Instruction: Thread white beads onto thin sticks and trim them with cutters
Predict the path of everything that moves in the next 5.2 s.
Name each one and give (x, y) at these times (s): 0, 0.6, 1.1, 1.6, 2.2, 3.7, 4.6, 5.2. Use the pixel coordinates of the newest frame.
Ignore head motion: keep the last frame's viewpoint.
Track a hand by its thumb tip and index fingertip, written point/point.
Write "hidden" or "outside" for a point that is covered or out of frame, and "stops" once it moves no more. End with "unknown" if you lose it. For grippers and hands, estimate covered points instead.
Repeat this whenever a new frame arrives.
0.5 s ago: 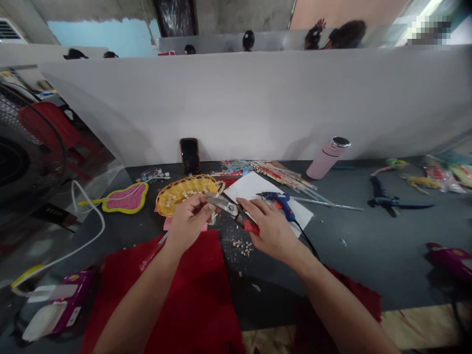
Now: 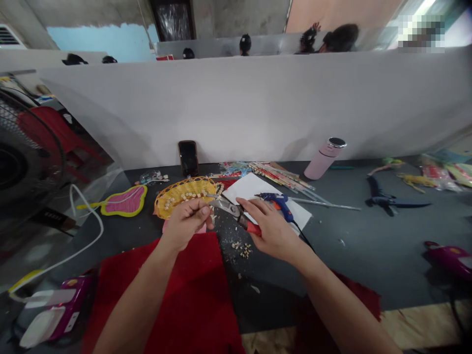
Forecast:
left hand: (212, 207)/(209, 218) (214, 207)/(214, 208) (212, 208)/(213, 218) (213, 209)/(210, 217) (212, 206)/(211, 213) (213, 209)/(212, 218) (211, 213)/(210, 219) (212, 208)/(214, 214)

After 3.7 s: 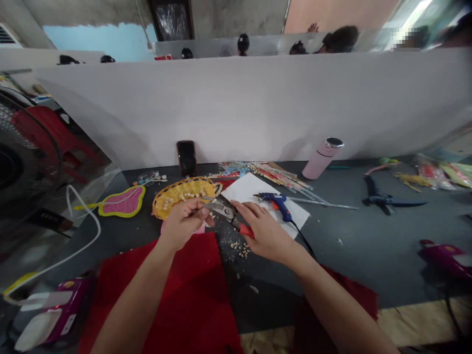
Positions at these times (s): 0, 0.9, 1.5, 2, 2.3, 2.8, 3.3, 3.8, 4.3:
left hand: (211, 209)/(210, 218) (209, 214)/(208, 219) (210, 208)/(212, 214) (209, 210)/(210, 213) (210, 214)/(209, 217) (210, 209)/(212, 214) (211, 209)/(211, 217) (213, 210)/(211, 217) (220, 208)/(222, 216)
right hand: (246, 229)/(231, 202) (246, 232)/(227, 206) (245, 231)/(231, 203) (243, 232)/(227, 207) (246, 231)/(227, 205) (245, 231)/(228, 206) (247, 229)/(231, 203) (248, 229)/(229, 206) (254, 233)/(240, 208)

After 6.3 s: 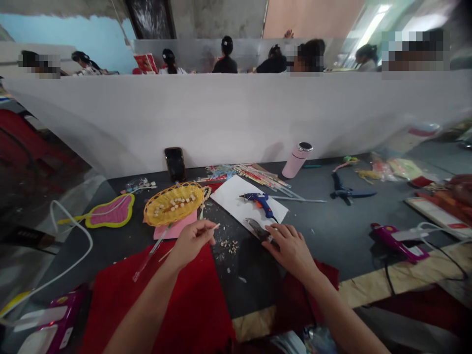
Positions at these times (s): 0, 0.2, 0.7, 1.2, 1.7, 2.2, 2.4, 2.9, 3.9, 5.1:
red and black handled cutters: (265, 236) (263, 230) (254, 208) (254, 208) (254, 208) (261, 228) (263, 232) (260, 198) (215, 204) (214, 206)
thin wooden stick: (214, 228) (217, 222) (212, 215) (211, 216) (209, 212) (206, 209) (205, 210) (200, 205) (190, 198) hidden
left hand: (215, 230)/(218, 228) (216, 223)/(220, 224) (210, 216)/(213, 220) (208, 219)/(211, 223) (206, 213)/(208, 217) (202, 211)/(205, 209) (202, 212)/(205, 210) (199, 207)/(203, 207) (192, 198)/(195, 198) (197, 201)/(199, 203)
right hand: (264, 238)/(261, 227) (239, 225)/(233, 221) (215, 211)/(220, 224) (217, 211)/(219, 226) (222, 205)/(222, 217) (268, 236)/(269, 234) (271, 246)/(272, 242) (257, 213)/(258, 214) (228, 222)/(220, 219) (226, 225)/(217, 222)

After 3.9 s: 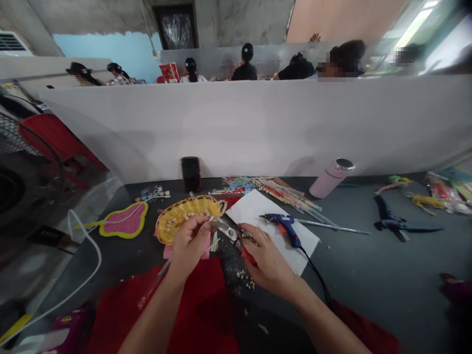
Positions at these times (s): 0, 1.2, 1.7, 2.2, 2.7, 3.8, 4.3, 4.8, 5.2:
red and black handled cutters: (240, 243) (238, 246) (240, 245) (239, 248) (240, 247) (247, 245) (249, 246) (247, 241) (248, 248)
thin wooden stick: (207, 223) hidden hidden hidden hidden (215, 231) (217, 234) (218, 227) (216, 233)
left hand: (210, 224)/(212, 222) (215, 228)/(217, 230) (216, 228)/(218, 231) (217, 230)/(220, 231) (221, 232)/(219, 242) (218, 231)/(217, 243) (219, 235)/(216, 245) (219, 230)/(220, 231) (220, 234)/(216, 245)
right hand: (250, 255)/(240, 251) (247, 260)/(237, 254) (248, 256)/(239, 239) (248, 258)/(233, 232) (252, 259)/(234, 231) (254, 255)/(239, 229) (256, 257)/(237, 229) (253, 255)/(240, 227) (253, 257)/(237, 231)

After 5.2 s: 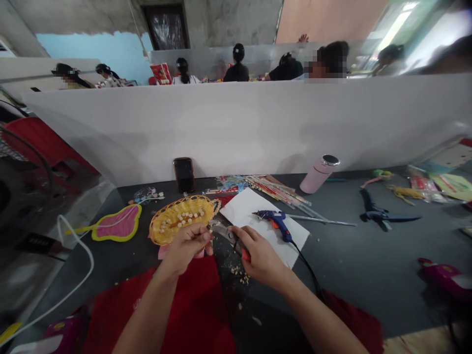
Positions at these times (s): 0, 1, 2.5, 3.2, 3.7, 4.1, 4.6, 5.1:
right hand: (245, 253)/(229, 228) (244, 252)/(231, 226) (246, 256)/(228, 229) (247, 257)/(228, 229) (242, 256)/(228, 231) (240, 257)/(228, 230) (237, 259)/(225, 233) (240, 255)/(229, 228)

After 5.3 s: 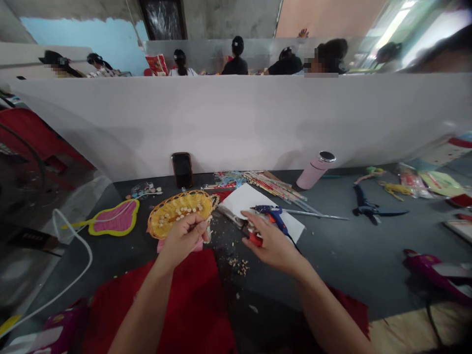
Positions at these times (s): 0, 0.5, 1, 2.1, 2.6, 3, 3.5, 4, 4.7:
red and black handled cutters: (246, 228) (307, 253) (324, 258) (325, 265) stops
thin wooden stick: (207, 220) (215, 230) (212, 284) (204, 271) (204, 276) (202, 281) (211, 289) (211, 291) (216, 291)
left hand: (209, 222)/(206, 235) (217, 233)/(216, 241) (226, 264)/(225, 266) (210, 253)/(212, 251) (212, 257)/(215, 242) (212, 260)/(216, 246) (227, 268)/(228, 261) (228, 267)/(226, 269) (228, 267)/(226, 269)
right hand: (249, 237)/(243, 212) (303, 261)/(305, 238) (319, 262)/(323, 246) (305, 203)/(303, 204) (240, 246)/(235, 245) (234, 244)/(231, 244) (235, 257)/(232, 259) (231, 266)/(226, 266) (230, 269)/(227, 264)

